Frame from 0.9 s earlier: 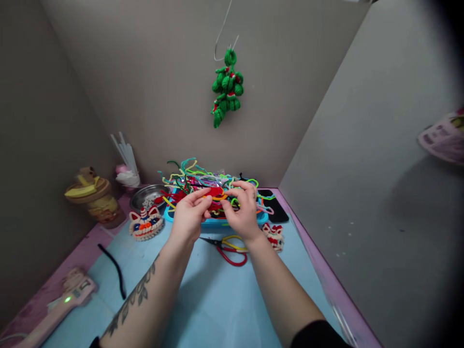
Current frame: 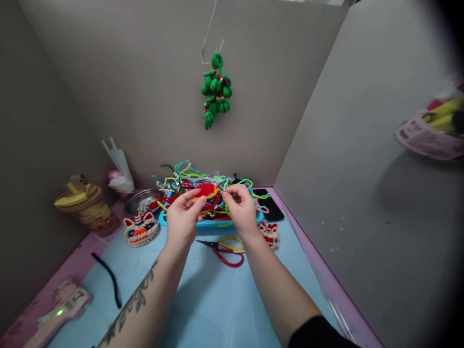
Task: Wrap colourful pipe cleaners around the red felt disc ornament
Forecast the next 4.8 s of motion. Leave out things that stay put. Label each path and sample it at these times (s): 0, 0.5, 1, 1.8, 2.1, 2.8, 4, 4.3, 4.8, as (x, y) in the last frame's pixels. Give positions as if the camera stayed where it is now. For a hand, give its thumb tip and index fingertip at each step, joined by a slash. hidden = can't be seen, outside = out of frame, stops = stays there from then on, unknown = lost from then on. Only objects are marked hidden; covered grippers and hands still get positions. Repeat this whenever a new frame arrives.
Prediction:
red felt disc with yellow pipe cleaner trim: (207, 190) (207, 189) (210, 190) (211, 193) (210, 193) (203, 189) (210, 191) (212, 190) (203, 204)
left hand: (207, 198)/(201, 191) (208, 200)/(203, 193) (211, 202)/(206, 195) (210, 201)/(205, 194) (209, 200)/(205, 193) (207, 200)/(203, 196) (212, 201)/(206, 195) (211, 200)/(203, 190) (213, 213)/(215, 194)
right hand: (226, 193)/(225, 195) (219, 197)/(220, 191) (217, 198)/(217, 199) (217, 204)/(216, 206) (221, 199)/(218, 202) (217, 201)/(217, 200) (219, 195)/(218, 196) (221, 193)/(220, 199) (213, 205)/(211, 205)

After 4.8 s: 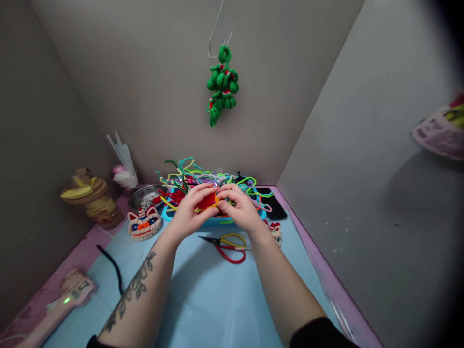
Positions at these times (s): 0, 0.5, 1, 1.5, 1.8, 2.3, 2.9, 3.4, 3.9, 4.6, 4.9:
red felt disc with yellow pipe cleaner trim: (207, 200) (211, 201) (214, 201) (214, 200) (212, 197) (216, 191) (213, 191) (212, 187) (210, 188) stops
left hand: (217, 209)/(219, 191) (217, 206)/(222, 192) (218, 208)/(225, 193) (216, 209)/(224, 191) (207, 198)/(212, 180) (218, 200)/(202, 180) (218, 201)/(207, 180) (222, 206)/(218, 195) (218, 200)/(215, 195) (213, 196)/(208, 190) (213, 195)/(208, 189)
right hand: (217, 202)/(215, 202) (222, 199)/(218, 202) (224, 199)/(223, 205) (221, 200)/(221, 206) (221, 197)/(221, 204) (226, 193)/(225, 200) (223, 197)/(224, 203) (224, 195)/(224, 202) (220, 196)/(220, 202) (222, 197)/(220, 196) (219, 201)/(216, 197)

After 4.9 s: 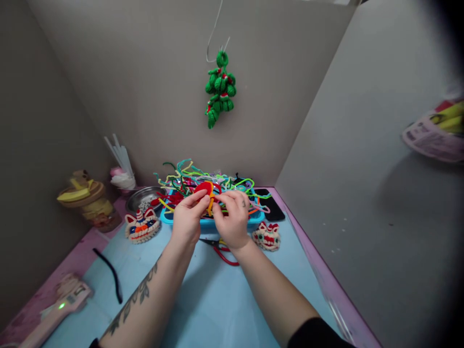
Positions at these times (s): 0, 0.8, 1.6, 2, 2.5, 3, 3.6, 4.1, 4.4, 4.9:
red felt disc with yellow pipe cleaner trim: (204, 190) (206, 190) (205, 191) (206, 191) (215, 190) (209, 191) (215, 193) (213, 186) (208, 192) (211, 195)
left hand: (211, 197)/(206, 191) (216, 201)/(212, 195) (211, 198)/(207, 192) (213, 200)/(209, 194) (211, 201)/(211, 187) (210, 205)/(213, 192) (210, 204)/(217, 196) (199, 190)/(193, 182) (208, 195)/(197, 180) (211, 200)/(201, 182)
right hand: (218, 202)/(214, 198) (220, 199)/(217, 202) (218, 198)/(218, 199) (220, 199)/(216, 203) (229, 194)/(226, 196) (218, 202)/(214, 204) (218, 203)/(213, 206) (226, 193)/(225, 194) (223, 196)/(223, 196) (222, 196)/(221, 201)

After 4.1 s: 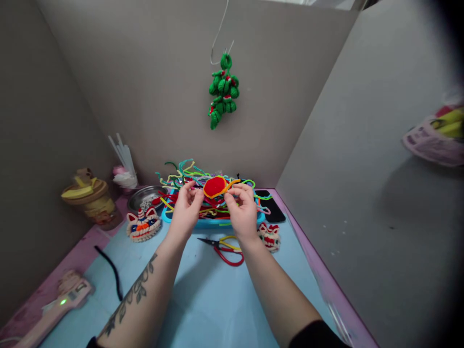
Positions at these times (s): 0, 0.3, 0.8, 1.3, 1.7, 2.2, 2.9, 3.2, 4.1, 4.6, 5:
red felt disc with yellow pipe cleaner trim: (215, 187) (210, 192) (213, 195) (213, 199) (214, 207) (225, 188) (218, 189) (218, 188) (212, 189) (214, 190) (216, 189)
left hand: (201, 189)/(195, 182) (210, 195)/(199, 180) (213, 200)/(203, 182) (213, 203)/(209, 184) (213, 212)/(214, 189) (225, 204)/(208, 185) (220, 201)/(201, 180) (216, 199)/(201, 181) stops
right hand: (227, 194)/(227, 194) (224, 197)/(224, 196) (223, 196)/(223, 201) (228, 193)/(227, 198) (226, 197)/(225, 196) (238, 189)/(233, 193) (229, 191)/(227, 196) (228, 192)/(226, 197) (227, 195)/(224, 195) (222, 194)/(220, 200) (226, 193)/(222, 199)

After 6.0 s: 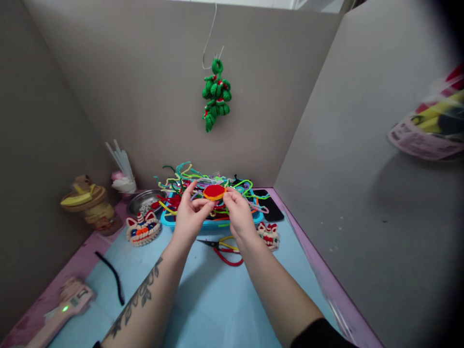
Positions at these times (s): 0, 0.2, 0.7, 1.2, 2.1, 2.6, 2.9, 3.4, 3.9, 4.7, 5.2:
red felt disc with yellow pipe cleaner trim: (214, 191) (211, 191) (211, 194) (208, 196) (208, 203) (210, 185) (213, 187) (212, 192) (210, 190) (219, 191) (214, 199)
left hand: (215, 203)/(196, 182) (212, 201)/(196, 182) (211, 206)/(201, 184) (207, 206)/(205, 189) (206, 209)/(207, 198) (204, 198)/(194, 194) (210, 200)/(199, 193) (210, 203)/(195, 197) (209, 200)/(193, 193) (203, 196)/(189, 193) (207, 201)/(196, 192)
right hand: (226, 193)/(220, 199) (222, 198)/(222, 193) (218, 203)/(215, 202) (216, 204)/(213, 205) (216, 206)/(214, 208) (222, 195)/(220, 195) (220, 195)/(219, 197) (217, 197)/(218, 203) (218, 196)/(219, 200) (224, 195)/(221, 194) (224, 198)/(222, 201)

